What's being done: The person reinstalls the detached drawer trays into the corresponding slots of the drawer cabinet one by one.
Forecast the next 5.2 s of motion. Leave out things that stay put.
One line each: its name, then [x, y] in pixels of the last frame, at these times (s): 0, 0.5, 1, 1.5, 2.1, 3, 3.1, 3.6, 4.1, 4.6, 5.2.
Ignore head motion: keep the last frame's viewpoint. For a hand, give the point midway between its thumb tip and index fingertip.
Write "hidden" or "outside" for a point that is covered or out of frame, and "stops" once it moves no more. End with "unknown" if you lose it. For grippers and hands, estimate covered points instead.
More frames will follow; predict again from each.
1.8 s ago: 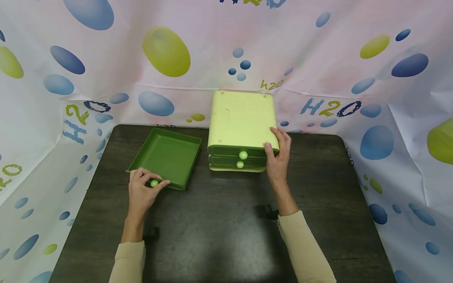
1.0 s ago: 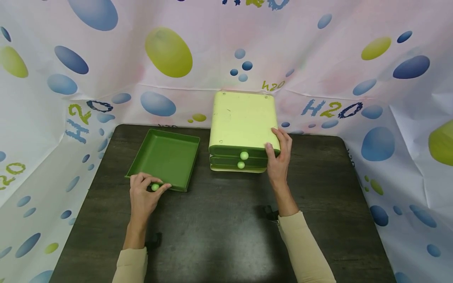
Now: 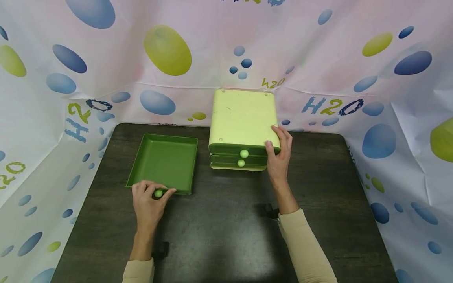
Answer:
green drawer tray with round knob: [164, 163] [166, 169] [166, 172] [166, 179] [172, 184] [178, 192] [180, 193] [188, 196] [195, 198] [201, 199] [207, 199]
left hand: [169, 191] [171, 198] [171, 202] [172, 211] [177, 216] [186, 226] [188, 227] [196, 232] [204, 234] [210, 234] [216, 235]

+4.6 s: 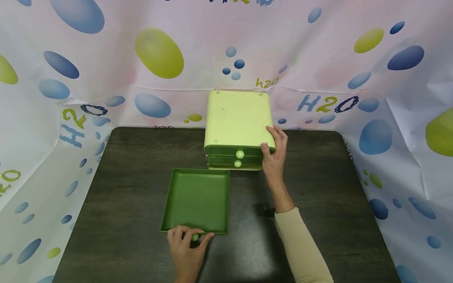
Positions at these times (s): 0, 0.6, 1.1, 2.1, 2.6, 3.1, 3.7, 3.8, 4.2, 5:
green drawer tray with round knob: [197, 200] [203, 200] [207, 199] [214, 199] [220, 199] [222, 200] [229, 198] [230, 198] [232, 197] [234, 189]
left hand: [207, 236] [213, 236] [218, 235] [226, 235] [232, 236] [235, 235] [241, 234] [242, 234] [244, 234] [247, 222]

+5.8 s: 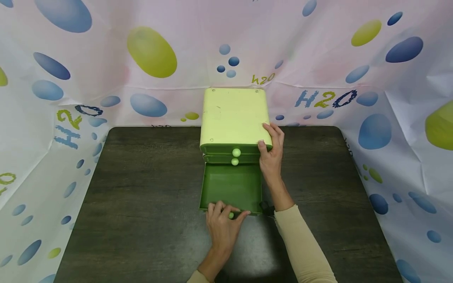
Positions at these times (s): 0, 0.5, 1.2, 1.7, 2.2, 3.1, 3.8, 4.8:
green drawer tray with round knob: [231, 182] [232, 181] [233, 174] [234, 172] [233, 170] stops
left hand: [244, 214] [244, 212] [246, 203] [247, 199] [246, 190] [245, 183] [244, 179] [244, 177]

